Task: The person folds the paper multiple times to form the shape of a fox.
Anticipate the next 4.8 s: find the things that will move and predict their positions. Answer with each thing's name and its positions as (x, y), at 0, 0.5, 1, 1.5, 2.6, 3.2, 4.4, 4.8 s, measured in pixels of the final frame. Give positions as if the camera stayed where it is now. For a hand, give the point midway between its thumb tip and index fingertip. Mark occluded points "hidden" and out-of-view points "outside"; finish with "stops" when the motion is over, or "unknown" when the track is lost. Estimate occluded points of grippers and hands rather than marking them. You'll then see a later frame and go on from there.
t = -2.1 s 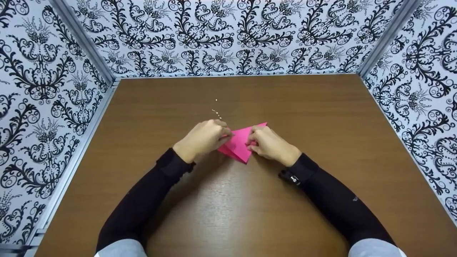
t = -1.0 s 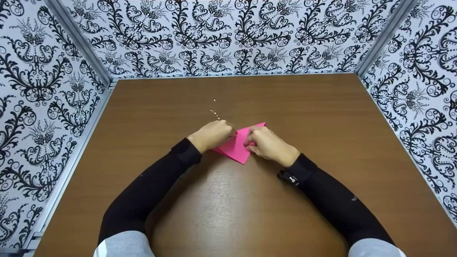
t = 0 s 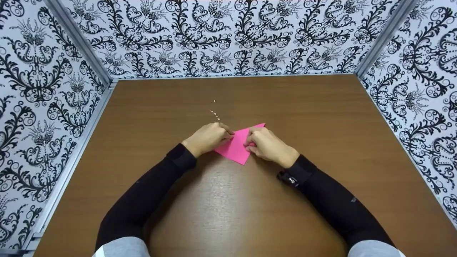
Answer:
left hand: (234, 140) (229, 140) (225, 142) (221, 143) (214, 146) (207, 147) (193, 150) (193, 146)

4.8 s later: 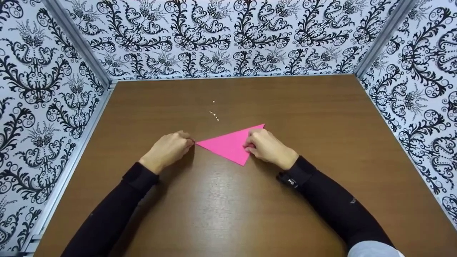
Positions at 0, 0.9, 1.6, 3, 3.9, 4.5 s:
left hand: (193, 147) (226, 147) (232, 154) stops
right hand: (246, 151) (246, 151) (246, 150) (253, 133) stops

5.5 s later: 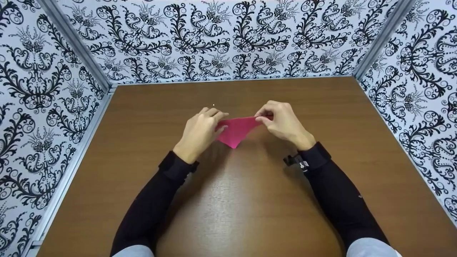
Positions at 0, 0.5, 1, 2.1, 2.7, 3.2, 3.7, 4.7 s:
left hand: (228, 122) (230, 119) (230, 119) (236, 129) (236, 130) (236, 130) (232, 128) (225, 122)
right hand: (257, 120) (255, 118) (255, 119) (240, 128) (240, 130) (240, 130) (242, 127) (259, 117)

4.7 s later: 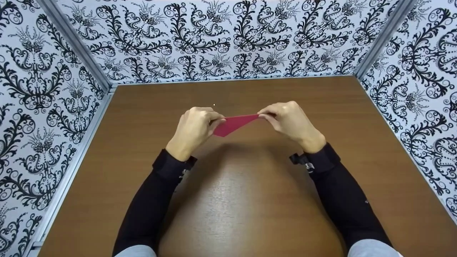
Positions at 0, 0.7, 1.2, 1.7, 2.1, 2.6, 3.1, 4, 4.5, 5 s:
pink origami paper: (228, 124) (226, 122) (230, 126) (233, 130) (236, 132) (237, 133) (241, 134) (241, 127) (247, 122) (254, 117)
left hand: (226, 122) (224, 120) (229, 124) (234, 128) (235, 130) (239, 130) (241, 131) (231, 123) (223, 119) (210, 112)
right hand: (260, 117) (269, 110) (259, 113) (247, 125) (244, 129) (245, 130) (246, 131) (254, 124) (261, 119) (268, 115)

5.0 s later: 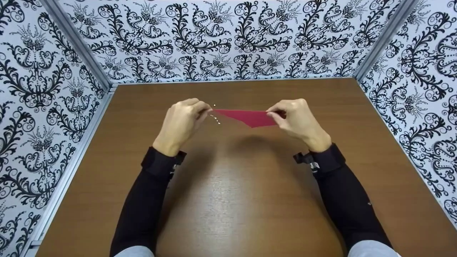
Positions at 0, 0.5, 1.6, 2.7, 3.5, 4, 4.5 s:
pink origami paper: (254, 117) (254, 117) (243, 136) (240, 146) stops
left hand: (211, 112) (212, 111) (231, 126) (227, 136) (225, 136) (230, 150) (231, 153)
right hand: (269, 115) (269, 115) (255, 129) (250, 147) (250, 154) (251, 153) (249, 158)

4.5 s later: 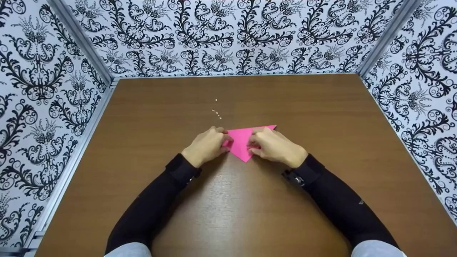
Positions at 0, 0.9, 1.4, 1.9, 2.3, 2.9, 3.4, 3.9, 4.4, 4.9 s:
right hand: (250, 152) (247, 161) (246, 158) (244, 156) (243, 156) (244, 152) (245, 145) (243, 135) (243, 132) (242, 130)

